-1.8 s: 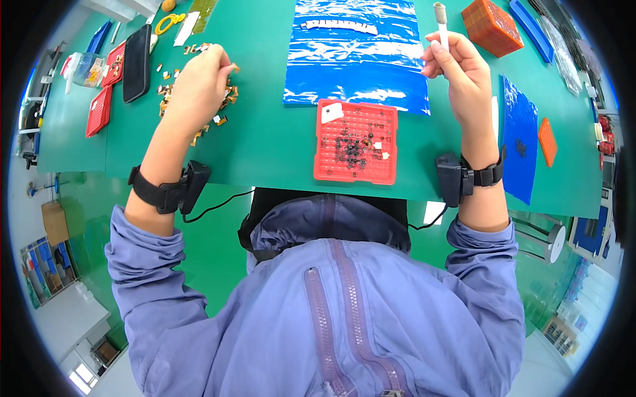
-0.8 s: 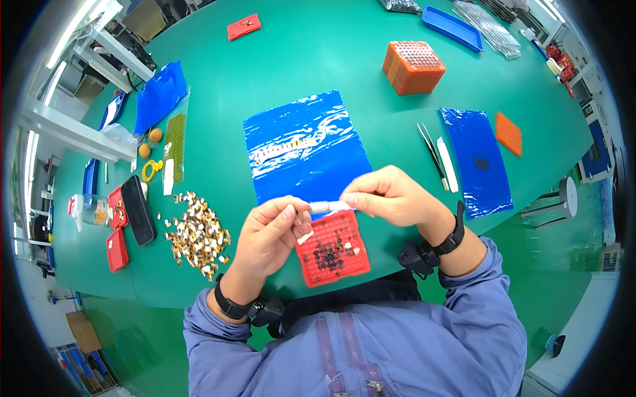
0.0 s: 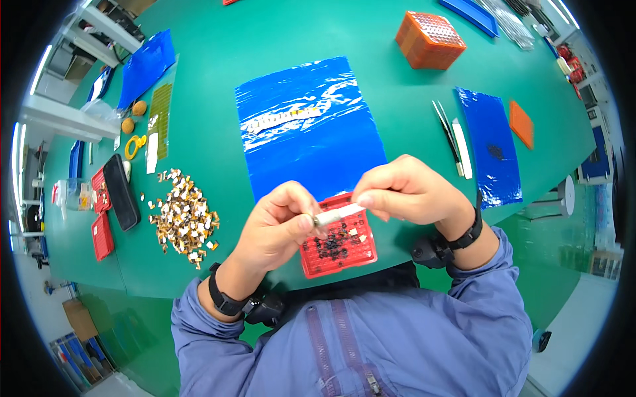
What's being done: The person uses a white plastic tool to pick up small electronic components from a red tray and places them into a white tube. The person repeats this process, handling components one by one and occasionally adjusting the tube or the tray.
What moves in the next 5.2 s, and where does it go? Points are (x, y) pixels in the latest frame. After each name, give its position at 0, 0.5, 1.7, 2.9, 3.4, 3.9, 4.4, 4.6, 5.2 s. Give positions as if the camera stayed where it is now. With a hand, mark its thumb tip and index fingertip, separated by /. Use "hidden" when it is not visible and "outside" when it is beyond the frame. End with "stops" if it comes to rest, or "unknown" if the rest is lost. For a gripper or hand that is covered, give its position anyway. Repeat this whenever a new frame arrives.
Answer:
white plastic stick tool: (353, 209) (367, 213) (367, 178) (364, 110) (406, 109) (376, 151) (386, 172) (392, 184) (381, 178)
small gold and white electronic component: (318, 225) (331, 231) (315, 213) (315, 109) hidden hidden hidden hidden hidden
left hand: (306, 217)/(306, 214) (323, 222)/(323, 221) (309, 207)/(307, 202) (314, 109)/(309, 104) (340, 145)/(336, 122) (355, 202)/(343, 201) (360, 226)/(357, 220) (373, 249)/(363, 246) (366, 237)/(356, 226)
right hand: (362, 214)/(360, 208) (370, 211)/(366, 209) (364, 185)/(367, 176) (363, 111)/(368, 114) (410, 92)/(394, 94) (388, 137)/(373, 130) (397, 158)/(390, 151) (401, 169)/(391, 158) (391, 155)/(387, 154)

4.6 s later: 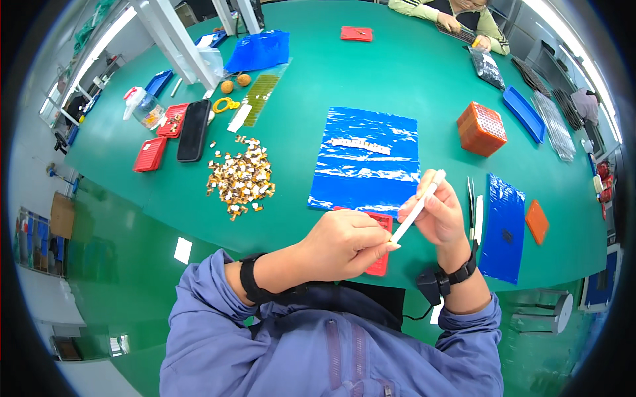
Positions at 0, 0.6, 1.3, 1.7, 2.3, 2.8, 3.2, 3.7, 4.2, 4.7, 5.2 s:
white plastic stick tool: (418, 206) (412, 198) (414, 207) (414, 208) (417, 226) (407, 195) stops
left hand: (389, 247)/(382, 245) (387, 239)/(383, 228) (389, 248)/(384, 241) (387, 248)/(386, 245) (396, 273)/(392, 268) (376, 224)/(375, 220) (376, 231)/(380, 228) (372, 229)/(379, 225) (375, 226)/(384, 222) (375, 229)/(379, 223) (369, 227)/(379, 226)
right hand: (428, 197)/(423, 188) (424, 185)/(422, 184) (423, 193)/(423, 189) (422, 198)/(422, 194) (430, 211)/(421, 212) (421, 186)/(415, 180) (421, 188)/(414, 187) (420, 185)/(416, 183) (424, 184)/(419, 183) (421, 185)/(416, 183) (419, 187)/(416, 186)

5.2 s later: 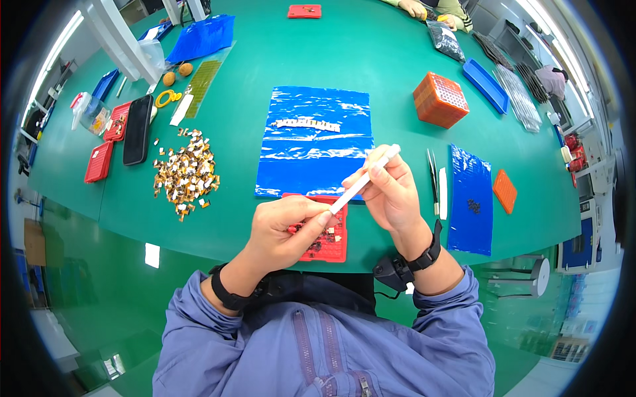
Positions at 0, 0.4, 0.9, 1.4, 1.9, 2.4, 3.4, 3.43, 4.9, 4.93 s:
white plastic stick tool: (365, 179) (366, 180) (364, 178) (362, 180) (359, 182) (381, 166) (378, 165) stops
left hand: (323, 214)/(334, 212) (323, 214)/(333, 213) (324, 219)/(334, 211) (320, 216)/(326, 215) (317, 221)/(320, 216) (312, 224)/(320, 224) (319, 225)/(317, 218) (320, 225)/(319, 218) (309, 221)/(317, 213) (309, 222)/(317, 213)
right hand: (375, 166)/(371, 165) (376, 169)/(374, 170) (377, 165)/(371, 166) (374, 167)/(370, 168) (364, 167)/(362, 168) (390, 146)/(382, 151) (384, 146)/(376, 150) (383, 146)/(375, 150) stops

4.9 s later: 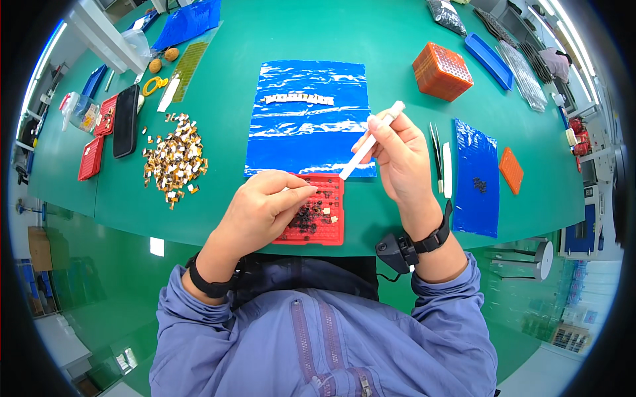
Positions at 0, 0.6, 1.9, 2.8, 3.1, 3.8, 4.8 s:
white plastic stick tool: (372, 141) (372, 141) (370, 141) (371, 142) (371, 142) (363, 147) (349, 179)
left hand: (302, 203)/(310, 193) (306, 214)/(307, 206) (305, 200)/(317, 189) (306, 196)/(314, 185) (283, 201)/(285, 192) (196, 188)/(189, 188) (300, 174)/(302, 167)
right hand: (376, 120)/(368, 126) (373, 121)/(369, 125) (372, 122)/(367, 126) (374, 120)/(368, 126) (375, 120)/(367, 126) (364, 137)/(339, 148) (344, 180)/(338, 180)

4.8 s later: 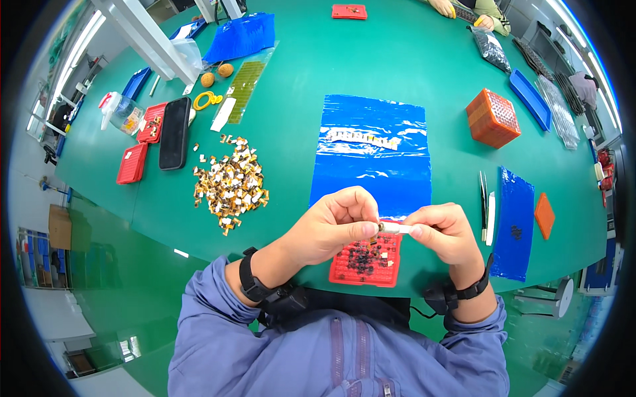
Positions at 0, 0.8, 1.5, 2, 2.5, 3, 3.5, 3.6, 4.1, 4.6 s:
left hand: (372, 225)/(373, 218) (370, 231)/(371, 225) (371, 233)/(371, 227) (368, 230)/(368, 225) (368, 217)/(373, 215) (370, 224)/(370, 218) (370, 225)/(369, 222) (370, 226)/(369, 222) (369, 223)/(369, 219) (364, 223)/(359, 221)

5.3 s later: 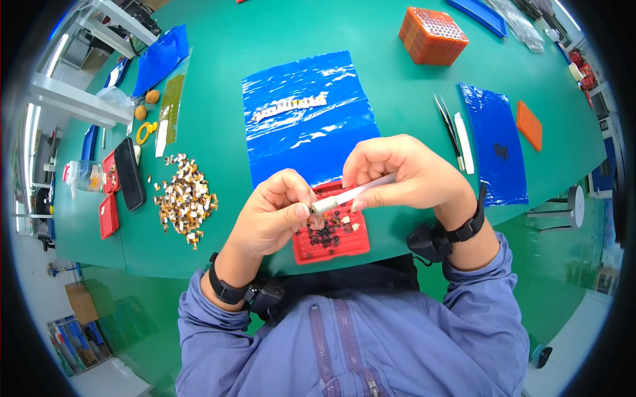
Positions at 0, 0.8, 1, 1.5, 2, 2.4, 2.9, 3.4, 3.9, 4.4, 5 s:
white plastic stick tool: (354, 193) (359, 153) (359, 149) (359, 122) (369, 90) (362, 93) (369, 92) (365, 102) (368, 105) (366, 106) (363, 118)
small gold and white electronic component: (314, 215) (317, 228) (324, 238) (325, 227) (328, 99) stops
left hand: (303, 207)/(302, 202) (316, 236)/(300, 219) (321, 243)/(309, 232) (317, 231)/(314, 224) (320, 101)/(311, 95) (320, 98)/(317, 87) (304, 79)/(302, 61) (193, 232)/(173, 211) (208, 198)/(194, 187) (217, 200)/(212, 195) (198, 196)/(197, 197)
right hand: (353, 191)/(349, 187) (363, 158)/(359, 153) (362, 155)/(360, 151) (364, 125)/(360, 123) (372, 93)/(372, 95) (365, 96)/(367, 99) (369, 93)/(372, 96) (369, 105)/(371, 107) (370, 108)/(371, 109) (368, 109)/(371, 110) (366, 120)/(367, 118)

